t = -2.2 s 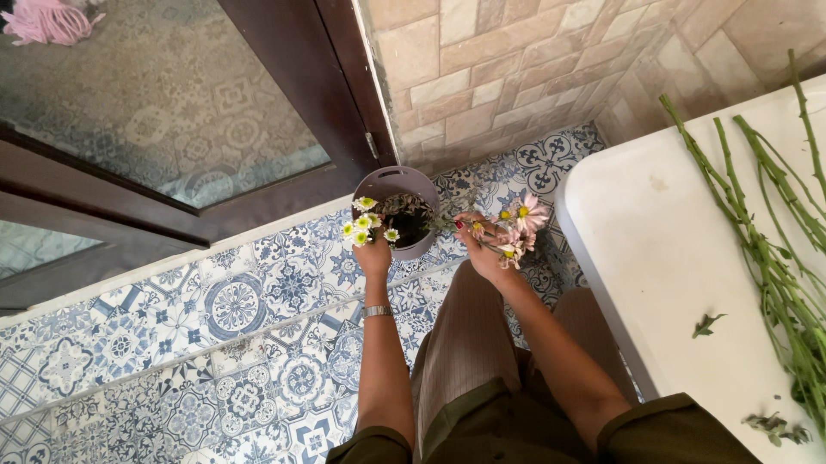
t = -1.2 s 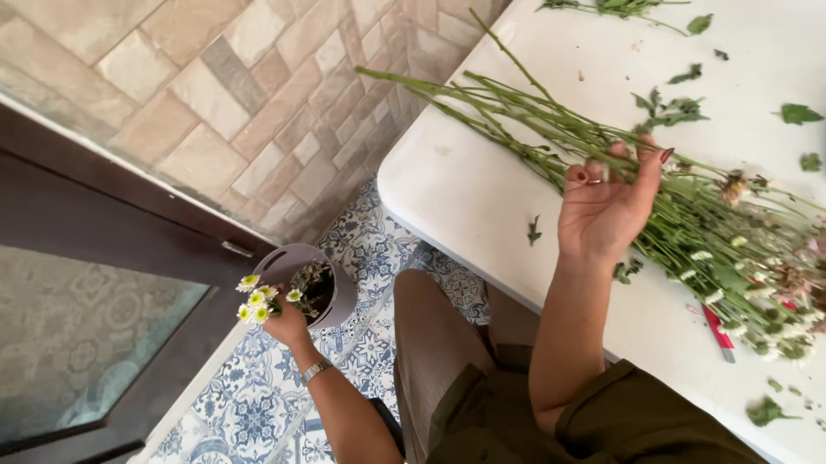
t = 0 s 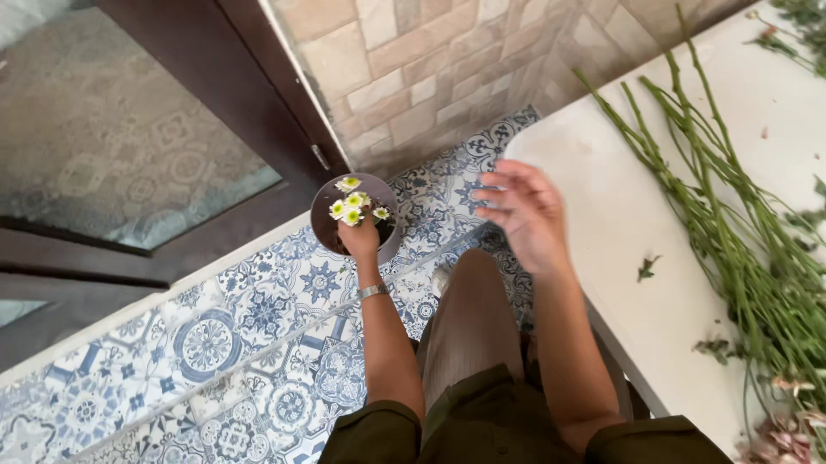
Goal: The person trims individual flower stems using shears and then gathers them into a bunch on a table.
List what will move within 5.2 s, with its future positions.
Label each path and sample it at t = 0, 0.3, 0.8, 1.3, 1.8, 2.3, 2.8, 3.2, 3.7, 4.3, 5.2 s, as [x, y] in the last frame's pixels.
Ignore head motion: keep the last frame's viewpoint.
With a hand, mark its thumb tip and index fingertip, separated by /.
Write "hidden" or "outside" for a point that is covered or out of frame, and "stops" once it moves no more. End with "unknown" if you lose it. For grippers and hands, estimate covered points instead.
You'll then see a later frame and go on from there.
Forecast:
white and yellow flower stem: [354, 210] [355, 212] [390, 227] [434, 234] [431, 235] [432, 244] [452, 227] [452, 227] [464, 215] [650, 194] hidden
bunch of white, pink and orange flower stems: [742, 258] [742, 258] [742, 258] [742, 258] [742, 258] [742, 258] [742, 258] [742, 258] [742, 258] [742, 258] [685, 209]
left hand: [367, 209]/[358, 205] [363, 206]/[343, 199] [374, 223]/[340, 201] [346, 251]/[341, 243] [374, 257]/[368, 233] [381, 235]/[383, 223] [396, 244]/[398, 235] [393, 246]/[394, 234] [392, 239]/[380, 212] [509, 176]/[513, 153] [684, 165]/[705, 154]
right hand: [508, 187]/[503, 161] [370, 235]/[375, 200] [364, 219]/[374, 209] [380, 224]/[381, 222] [364, 239]/[363, 241] [371, 231]/[366, 236] [387, 225]/[390, 235] [385, 223]/[383, 232] [397, 214]/[393, 219] [625, 164]/[586, 178] outside/[795, 208]

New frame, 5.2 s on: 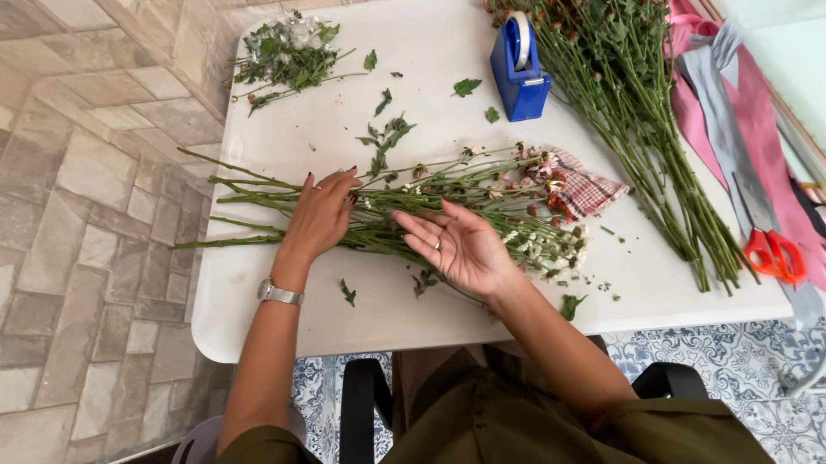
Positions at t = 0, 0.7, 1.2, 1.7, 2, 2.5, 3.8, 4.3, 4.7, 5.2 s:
bunch of white, pink and orange flower stems: [407, 217] [450, 227] [476, 213] [478, 203] [482, 190] [473, 172] [550, 156] [512, 172] [506, 184] [519, 194]
red-handled shears: [539, 299] [539, 299] [539, 299] [539, 299] [559, 315] [556, 304] stops
left hand: [348, 200]/[361, 185] [404, 220]/[431, 180] [434, 180]/[448, 170] [437, 170]/[440, 162] [441, 162]/[459, 152] [436, 168]/[434, 176] [556, 188]/[538, 172] [467, 162]/[464, 159] [463, 160]/[429, 146] [472, 159]/[435, 149]
right hand: [443, 201]/[409, 212] [657, 326]/[622, 285] [750, 341]/[746, 308] [655, 348]/[637, 328] [567, 320]/[549, 311] [516, 211]/[497, 208] [542, 158]/[553, 111] [525, 203]/[531, 152] [524, 214]/[546, 158] [565, 216]/[566, 201]

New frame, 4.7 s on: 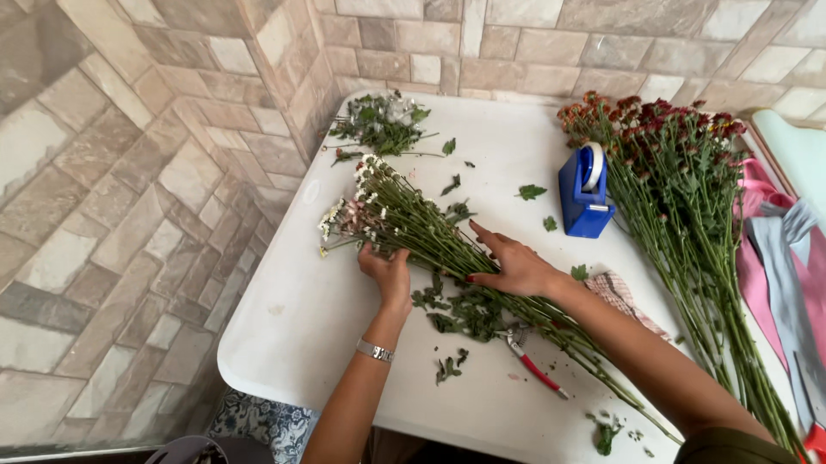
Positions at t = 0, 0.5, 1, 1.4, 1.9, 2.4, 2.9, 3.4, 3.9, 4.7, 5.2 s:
bunch of white, pink and orange flower stems: [452, 251] [465, 256] [468, 253] [457, 253] [466, 257] [474, 252] [470, 246] [465, 250] [467, 248] [477, 252] [469, 246]
left hand: [404, 247]/[370, 243] [411, 243]/[376, 244] [408, 247]/[386, 248] [406, 252]/[381, 250] [398, 248]/[378, 251] [405, 252]/[391, 234] [405, 250]/[395, 237] [402, 252]/[390, 239] [397, 250]/[392, 237] [450, 283]/[458, 263] [436, 270]/[438, 249]
right hand: [473, 277]/[472, 223] [509, 266]/[505, 252] [514, 253]/[510, 237] [504, 288]/[494, 266] [519, 326]/[519, 311] [545, 291]/[543, 282] [543, 293]/[537, 273] [530, 324]/[529, 313] [588, 302]/[579, 282] [564, 317]/[550, 299] [537, 297]/[527, 292]

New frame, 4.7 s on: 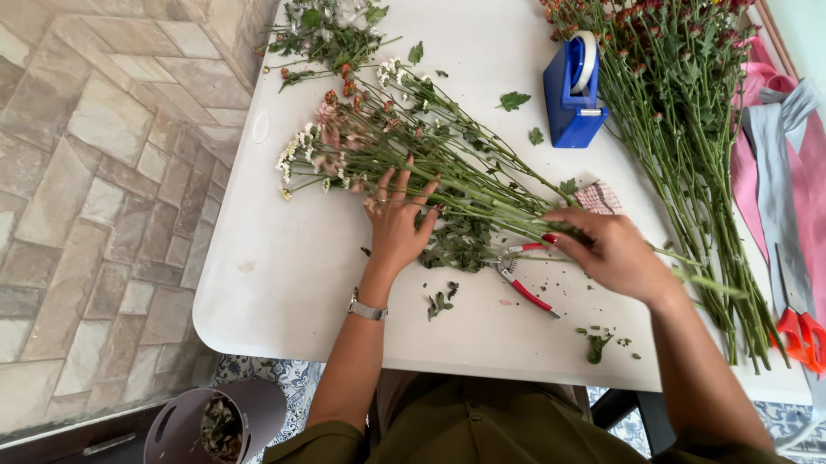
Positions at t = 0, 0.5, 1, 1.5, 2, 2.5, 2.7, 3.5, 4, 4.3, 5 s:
bunch of white, pink and orange flower stems: [458, 174] [448, 169] stops
red-handled shears: [521, 273] [521, 273] [521, 273] [521, 273] [521, 273] [518, 271] [519, 274] [521, 285] [523, 287] [543, 273] [535, 240]
left hand: [431, 211]/[437, 188] [414, 199]/[414, 175] [459, 218]/[465, 206] [455, 211]/[456, 212] [455, 211]/[457, 213] [458, 213]/[461, 212] [459, 214]/[462, 213] [456, 212]/[460, 212] [378, 188]/[363, 181] [339, 192]/[325, 177] [367, 186]/[360, 174]
right hand: [557, 236]/[541, 218] [526, 216]/[515, 212] [485, 201]/[468, 192] [513, 302]/[503, 262] [525, 321]/[525, 252] [536, 315]/[532, 250] [539, 320]/[536, 254] [539, 345]/[539, 261] [551, 328]/[537, 265] [561, 312]/[535, 245] [593, 241]/[497, 238]

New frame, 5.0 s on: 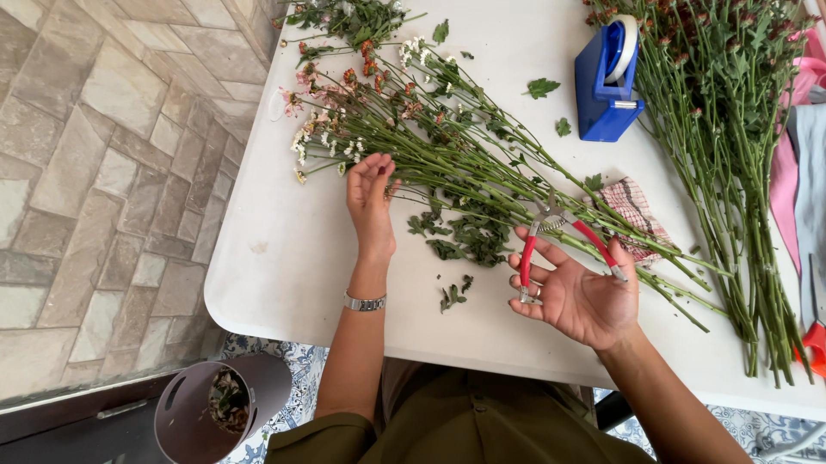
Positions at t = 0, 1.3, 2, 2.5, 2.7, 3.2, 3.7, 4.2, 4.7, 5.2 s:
bunch of white, pink and orange flower stems: [467, 159] [467, 159] [464, 159] [462, 161] [460, 161] [465, 164] [464, 166] [462, 168] [455, 171] [432, 173]
red-handled shears: [560, 238] [555, 261] [593, 266] [585, 264] [583, 267] [555, 275] [546, 272] [549, 273] [561, 276] [440, 183]
left hand: [385, 171]/[378, 158] [406, 176]/[403, 155] [410, 196]/[340, 144] [416, 200]/[348, 146] [411, 201]/[350, 148] [395, 192]/[365, 139] [399, 182]/[390, 148] [404, 185]/[395, 149] [410, 186]/[398, 154] [419, 199]/[420, 170]
right hand: [624, 244]/[519, 233] [547, 299]/[553, 238] [584, 299]/[586, 244] [577, 297]/[582, 246] [575, 301]/[584, 247] [531, 309]/[572, 251] [525, 308]/[563, 251] [530, 314]/[563, 254] [576, 321]/[556, 254] [483, 224]/[467, 137]

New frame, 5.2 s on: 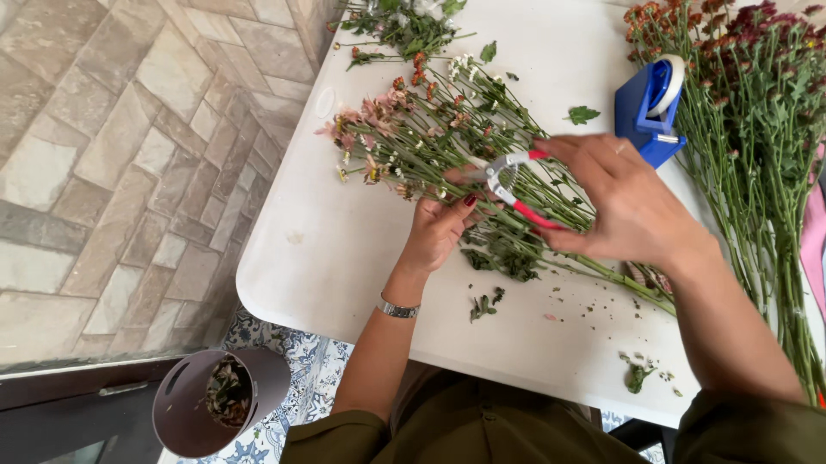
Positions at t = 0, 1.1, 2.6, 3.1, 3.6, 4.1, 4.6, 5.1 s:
bunch of white, pink and orange flower stems: [484, 180] [473, 193] [477, 159] [487, 163] [484, 157] [482, 160] [469, 144] [477, 158]
red-handled shears: [516, 184] [450, 168] [481, 30] [479, 21] [489, 7] [492, 20] [469, 45] [484, 44]
left hand: [472, 203]/[476, 175] [466, 204]/[480, 196] [463, 195]/[472, 187] [460, 192]/[465, 180] [457, 186]/[458, 162] [441, 168]/[444, 163] [441, 160]/[444, 157] [442, 163]/[443, 155]
right hand: [541, 232]/[541, 145] [475, 157]/[449, 141] [514, 51]/[480, 20] [513, 41]/[470, 8] [511, 38]/outside [485, 51]/[512, 8] [454, 64]/[482, 42] [499, 33]/[477, 51]

